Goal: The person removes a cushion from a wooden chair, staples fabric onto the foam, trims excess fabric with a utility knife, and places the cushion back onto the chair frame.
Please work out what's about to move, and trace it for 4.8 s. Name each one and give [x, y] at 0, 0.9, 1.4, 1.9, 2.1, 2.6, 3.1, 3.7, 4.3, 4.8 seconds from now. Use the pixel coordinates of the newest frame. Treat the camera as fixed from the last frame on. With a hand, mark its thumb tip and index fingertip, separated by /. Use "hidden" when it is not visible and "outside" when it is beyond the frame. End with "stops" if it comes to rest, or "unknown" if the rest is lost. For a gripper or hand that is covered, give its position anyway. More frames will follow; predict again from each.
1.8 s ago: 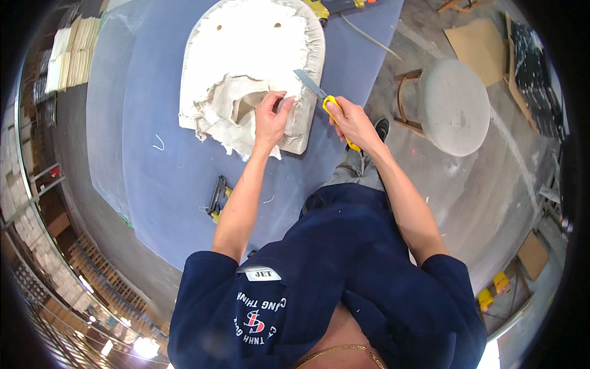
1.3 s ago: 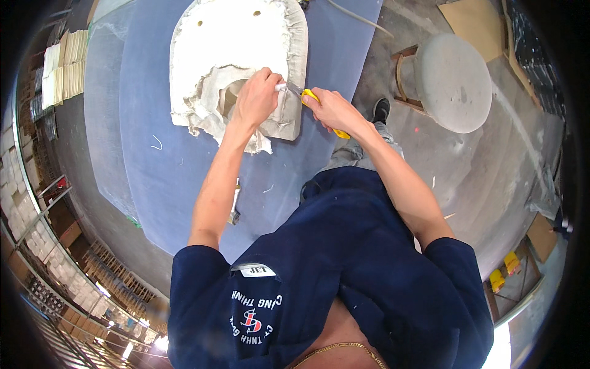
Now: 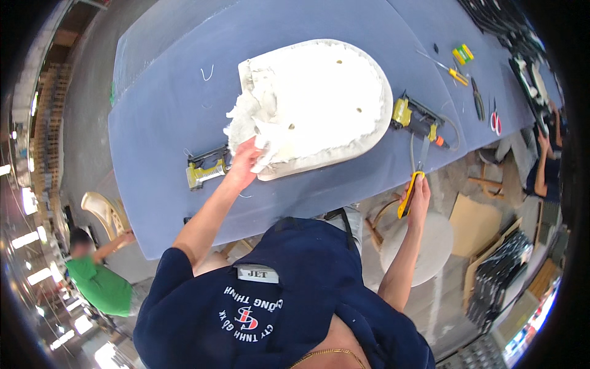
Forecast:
yellow utility knife: [415, 182] [413, 86] stops
bundle of fabric and batting trimmings: [254, 125] [269, 123] [268, 124] [270, 122] [272, 118] stops
left hand: [259, 148]/[266, 144] [282, 112]/[272, 104] [278, 114]/[269, 106] [277, 115]/[269, 109] stops
right hand: [419, 172]/[409, 175] [266, 70]/[258, 70] [262, 64]/[260, 66] [292, 58]/[283, 58] [284, 58]/[277, 60] [305, 55]/[299, 57] [324, 49]/[321, 52] [309, 51]/[301, 53] [330, 51]/[336, 49] [320, 51]/[330, 52]

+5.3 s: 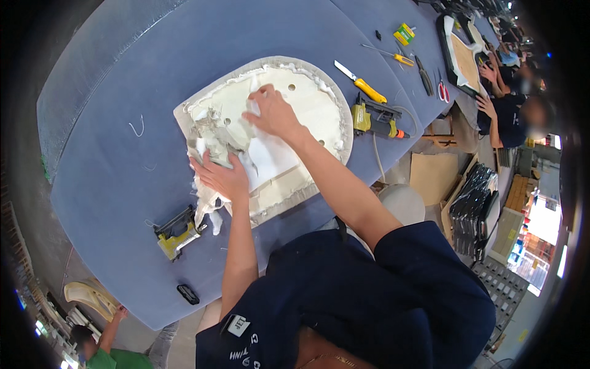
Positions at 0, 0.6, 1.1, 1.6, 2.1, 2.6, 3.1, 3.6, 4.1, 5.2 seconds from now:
beige upholstered seat cushion: [267, 134] [267, 134] [267, 134] [267, 134] [267, 134] [264, 138] [254, 165] stops
bundle of fabric and batting trimmings: [230, 157] [250, 208] [262, 205] [321, 192] [478, 54] hidden hidden hidden hidden hidden
yellow staple gun with air hose: [376, 118] [376, 118] [376, 118] [376, 118] [376, 118] [367, 115] [393, 102] [330, 104] [336, 102] [325, 82]
left hand: [227, 156]/[209, 152] [262, 202]/[245, 190] [263, 213]/[258, 192] [302, 181]/[301, 162] [341, 175]/[330, 169] [295, 182]/[290, 178] [253, 222]/[241, 234] [252, 210]/[241, 241] [253, 210]/[241, 242] [295, 202]/[284, 195]
right hand: [248, 114]/[256, 101] [269, 211]/[268, 200] [291, 212]/[283, 204] [330, 222]/[339, 166] [462, 61]/[466, 59] [374, 132]/[368, 110] [390, 112]/[374, 91] [343, 99]/[312, 104] [346, 101]/[316, 103] [333, 78]/[300, 84]

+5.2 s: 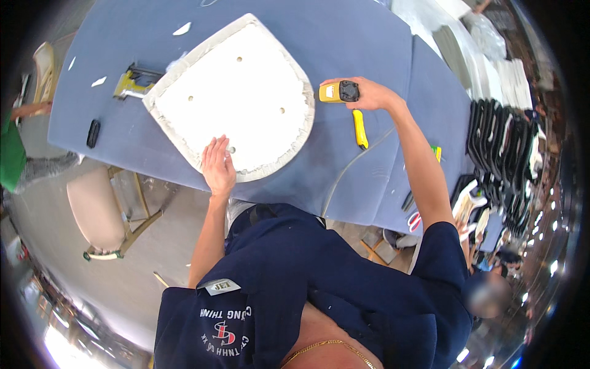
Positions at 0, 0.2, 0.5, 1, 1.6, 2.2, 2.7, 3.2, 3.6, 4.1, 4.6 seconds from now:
beige upholstered seat cushion: [235, 103] [233, 104] [233, 104] [236, 102] [208, 56] [364, 67] [368, 69] [350, 58] [337, 52] [293, 123] [233, 157]
yellow staple gun with air hose: [339, 92] [327, 83] [377, 144] [368, 182] stops
left hand: [226, 153]/[226, 139] [227, 153]/[228, 142] [188, 188]/[180, 183] [161, 106]/[167, 108] [126, 54]/[126, 46] [280, 92]/[284, 59] [294, 116]/[287, 60] [308, 111]/[302, 37] [291, 90]/[283, 43] [176, 108]/[185, 90] [173, 182]/[180, 179]
right hand: [348, 106]/[324, 85] [340, 98]/[331, 85] [377, 151]/[377, 142] [370, 164]/[379, 150] [351, 89]/[338, 84] [457, 51]/[462, 45] [458, 58]/[464, 51] [424, 30]/[441, 21] [424, 17]/[436, 10] [411, 114]/[403, 105] [303, 163]/[306, 156]

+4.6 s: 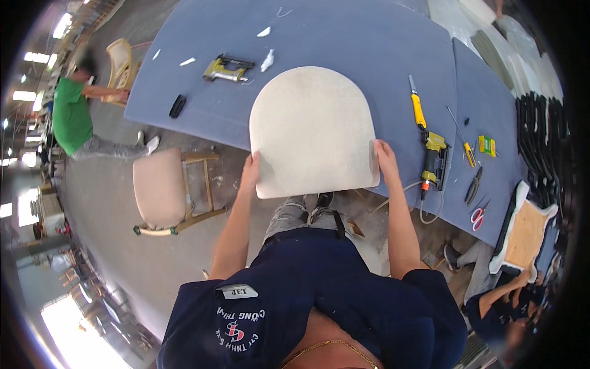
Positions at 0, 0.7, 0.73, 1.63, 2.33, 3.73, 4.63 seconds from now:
beige upholstered seat cushion: [313, 134] [197, 257] [188, 265] [148, 317] [96, 244] [78, 140] [85, 111]
left hand: [254, 150]/[260, 154] [194, 292]/[199, 281] [196, 298]/[200, 288] [172, 325]/[175, 320] [107, 270]/[110, 264] [74, 155]/[79, 152] [82, 110]/[87, 113]
right hand: [376, 141]/[377, 141] [213, 245]/[223, 233] [206, 255]/[214, 243] [126, 294]/[127, 291] [90, 235]/[93, 233] [76, 139]/[81, 136] [78, 121]/[82, 122]

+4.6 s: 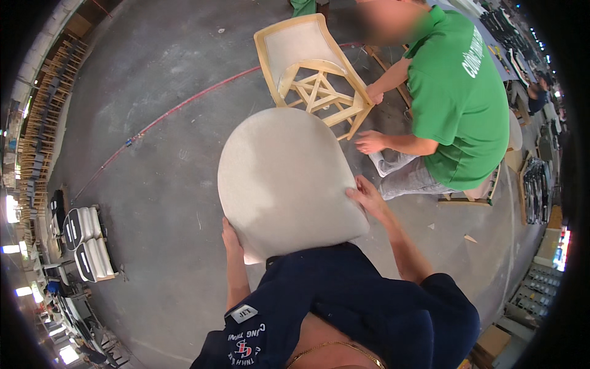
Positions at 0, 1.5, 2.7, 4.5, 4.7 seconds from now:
beige upholstered seat cushion: [288, 184] [321, 92] [322, 107] [315, 98] [316, 94]
left hand: [225, 215]/[235, 216] [275, 106]/[270, 111] [299, 72]/[288, 72] [309, 107]/[300, 99] [278, 39]/[277, 37]
right hand: [348, 189]/[349, 187] [352, 81]/[360, 79] [354, 132]/[345, 145] [326, 90]/[324, 81] [324, 86]/[323, 77]

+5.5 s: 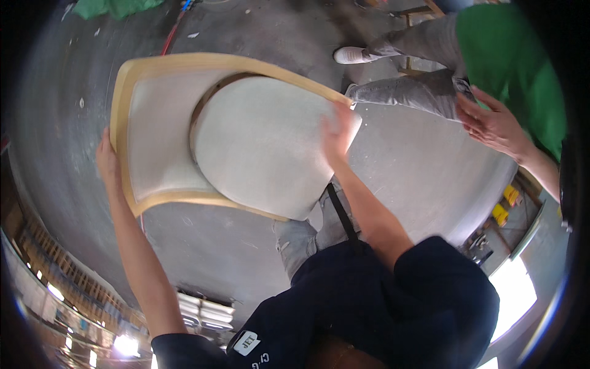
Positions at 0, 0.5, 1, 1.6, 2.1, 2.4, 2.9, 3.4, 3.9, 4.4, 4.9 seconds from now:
beige upholstered seat cushion: [272, 146] [277, 146] [271, 158] [267, 145] [267, 145] [268, 144] [269, 144] [265, 139] [265, 137] [251, 150] [251, 150]
light wooden chair with padded backrest: [189, 134] [190, 126] [191, 126] [197, 106] [189, 115] [185, 120] [178, 129] [202, 120] [206, 114] [196, 112] [204, 125]
left hand: [105, 129]/[114, 130] [107, 140]/[105, 132] [84, 193]/[74, 172] [75, 102]/[99, 78] unknown
right hand: [324, 123]/[332, 109] [326, 149]/[305, 153] [321, 164]/[301, 168] [323, 154]/[306, 154] unknown

